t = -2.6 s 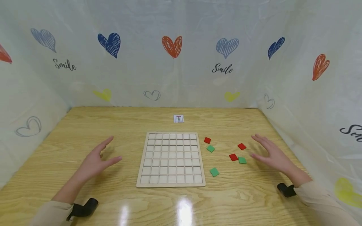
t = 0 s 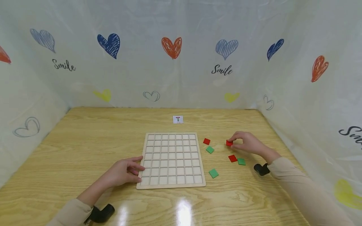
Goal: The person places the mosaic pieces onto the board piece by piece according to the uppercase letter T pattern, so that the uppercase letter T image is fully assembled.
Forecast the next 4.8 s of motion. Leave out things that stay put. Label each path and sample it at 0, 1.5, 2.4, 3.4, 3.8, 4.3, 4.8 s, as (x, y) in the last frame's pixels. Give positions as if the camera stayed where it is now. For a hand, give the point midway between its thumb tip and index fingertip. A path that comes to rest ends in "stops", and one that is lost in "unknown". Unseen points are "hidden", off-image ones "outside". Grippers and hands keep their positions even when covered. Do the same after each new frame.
red square mosaic tile: (229, 143) (206, 139) (194, 139) (180, 139) (175, 140) (169, 140) (165, 141)
right hand: (229, 146) (205, 141) (193, 142) (179, 142) (174, 141) (167, 142) (163, 143)

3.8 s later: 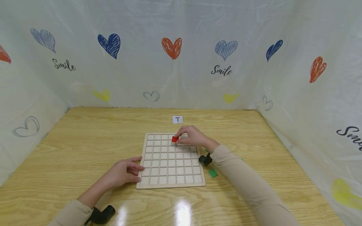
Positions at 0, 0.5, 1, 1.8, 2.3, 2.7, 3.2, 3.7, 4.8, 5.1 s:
red square mosaic tile: (175, 139) (169, 140) (165, 141) stops
right hand: (173, 141) (167, 142) (163, 143) (162, 144) (167, 143) (173, 145) (183, 147) (193, 146) (205, 144) (205, 144)

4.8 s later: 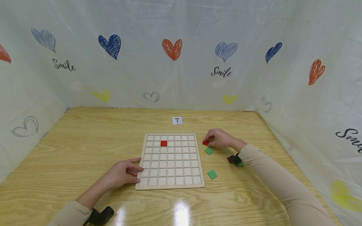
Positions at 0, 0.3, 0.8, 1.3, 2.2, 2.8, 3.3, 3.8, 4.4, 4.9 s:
red square mosaic tile: (206, 143) (206, 143) (205, 143) (202, 142) (189, 143) (180, 142) (174, 143) (171, 144) stops
right hand: (205, 145) (205, 145) (203, 145) (201, 144) (186, 144) (176, 144) (171, 144) (168, 145) (168, 145) (174, 144)

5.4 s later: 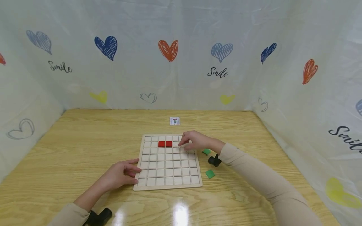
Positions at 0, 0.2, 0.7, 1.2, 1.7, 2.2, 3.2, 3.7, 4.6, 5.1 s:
red square mosaic tile: hidden hidden (229, 158) (229, 158) (229, 158) (229, 158) (226, 159) (220, 155) (206, 151) (198, 149)
right hand: (179, 149) (183, 149) (194, 148) (203, 151) (212, 154) (223, 159) (224, 162) (217, 158) (203, 153) (195, 152)

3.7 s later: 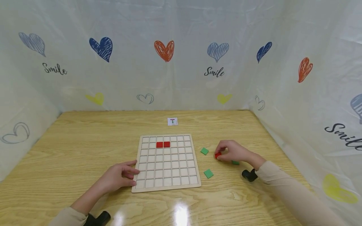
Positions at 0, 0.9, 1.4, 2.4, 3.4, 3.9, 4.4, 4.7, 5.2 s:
red square mosaic tile: (218, 155) (203, 150) (196, 149) (182, 145) (175, 143) stops
right hand: (215, 158) (201, 154) (193, 152) (178, 147) (170, 146) (170, 147) (173, 146) (178, 148) (184, 151)

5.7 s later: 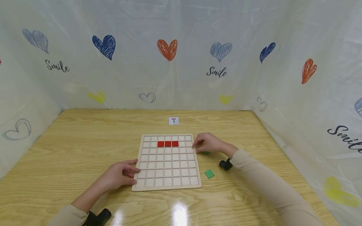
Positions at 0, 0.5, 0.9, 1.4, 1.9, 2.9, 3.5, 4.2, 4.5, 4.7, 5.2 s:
green square mosaic tile: (206, 153) (205, 151) (206, 152) (205, 152) (206, 152) (193, 149) (185, 149) (173, 150) (171, 150) (169, 150) (168, 150)
right hand: (193, 151) (201, 154) (204, 155) (203, 155) (203, 154) (191, 151) (181, 151) (170, 152) (167, 153) stops

